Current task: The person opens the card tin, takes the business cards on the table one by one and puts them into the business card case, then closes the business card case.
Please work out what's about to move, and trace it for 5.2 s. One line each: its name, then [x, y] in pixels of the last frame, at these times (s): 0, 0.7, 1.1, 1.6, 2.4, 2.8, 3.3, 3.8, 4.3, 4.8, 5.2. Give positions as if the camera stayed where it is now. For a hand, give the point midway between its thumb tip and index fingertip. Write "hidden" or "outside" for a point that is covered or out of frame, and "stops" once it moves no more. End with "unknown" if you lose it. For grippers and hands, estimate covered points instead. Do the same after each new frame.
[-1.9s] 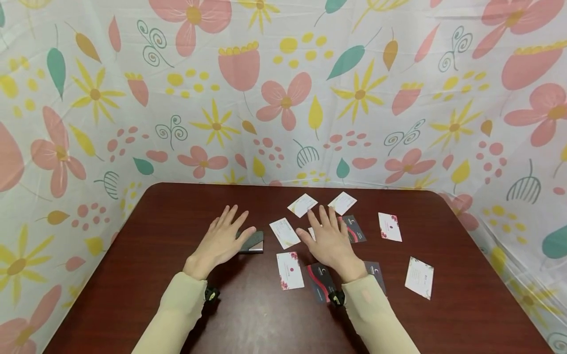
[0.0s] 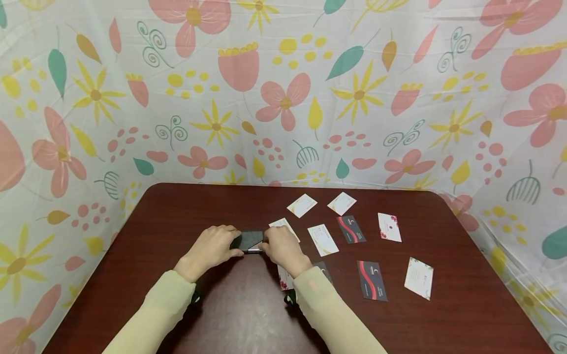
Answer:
left hand: [252, 244] [250, 247] [249, 249] [248, 244] [251, 225] [251, 216] [248, 214] [248, 215] [249, 224] [246, 231] [244, 236]

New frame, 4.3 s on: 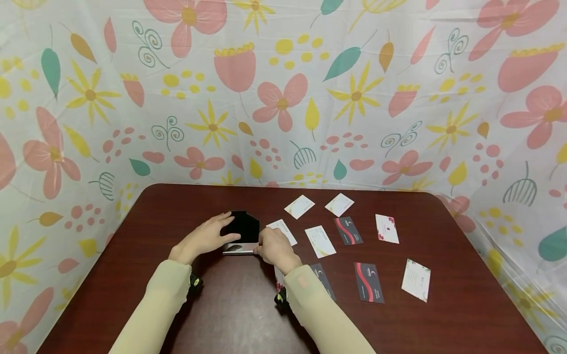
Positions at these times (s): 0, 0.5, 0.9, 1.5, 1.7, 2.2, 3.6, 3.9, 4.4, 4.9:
left hand: [246, 226] [243, 233] [241, 237] unknown
right hand: [266, 251] [266, 251] [266, 252] [266, 252] [266, 250] [293, 235] [334, 243] stops

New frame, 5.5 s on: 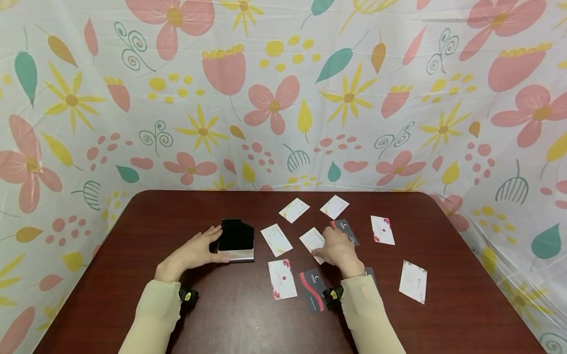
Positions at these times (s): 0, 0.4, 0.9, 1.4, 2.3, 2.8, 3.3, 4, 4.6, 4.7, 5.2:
white business card with gold trim: [315, 244] [316, 247] [317, 243] [307, 238] [271, 223] [251, 220] [241, 224] [237, 231] [237, 240] [237, 241] [237, 245]
right hand: [328, 247] [331, 242] [330, 236] [320, 230] [280, 217] [260, 213] [249, 218] [245, 224] [244, 233] [244, 235] [245, 241]

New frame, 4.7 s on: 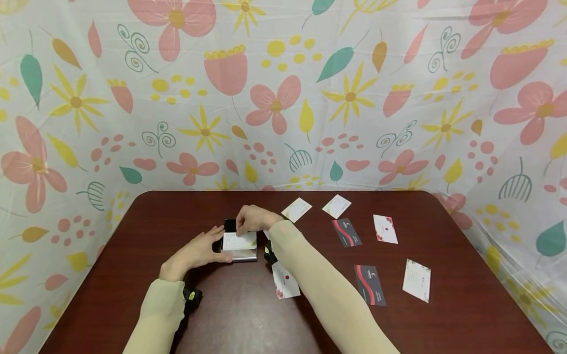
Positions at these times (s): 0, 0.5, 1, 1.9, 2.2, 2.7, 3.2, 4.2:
right hand: [247, 235] [247, 240] [247, 245] [245, 244] [246, 242] [273, 239] [310, 240] [355, 235]

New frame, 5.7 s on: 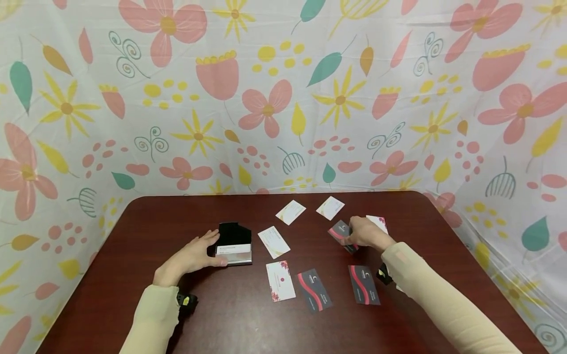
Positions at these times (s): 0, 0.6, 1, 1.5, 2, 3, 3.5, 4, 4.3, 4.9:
dark business card with red wave: [343, 235] [347, 234] [337, 225] [307, 221] [268, 220] [239, 225] [234, 232] [234, 236] [233, 240] [234, 247]
right hand: [356, 238] [357, 229] [348, 219] [320, 214] [281, 214] [251, 216] [245, 224] [245, 228] [244, 232] [242, 239]

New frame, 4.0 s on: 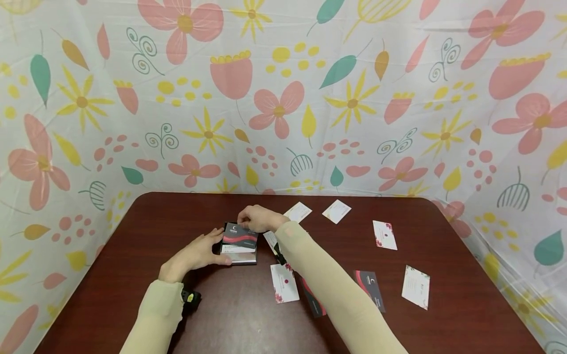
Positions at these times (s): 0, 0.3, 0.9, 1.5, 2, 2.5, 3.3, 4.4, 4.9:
dark business card with red wave: [240, 236] [239, 240] [239, 247] stops
right hand: [251, 228] [250, 232] [248, 239] [248, 245] [246, 247] [245, 244] [294, 219] [369, 217] [392, 223]

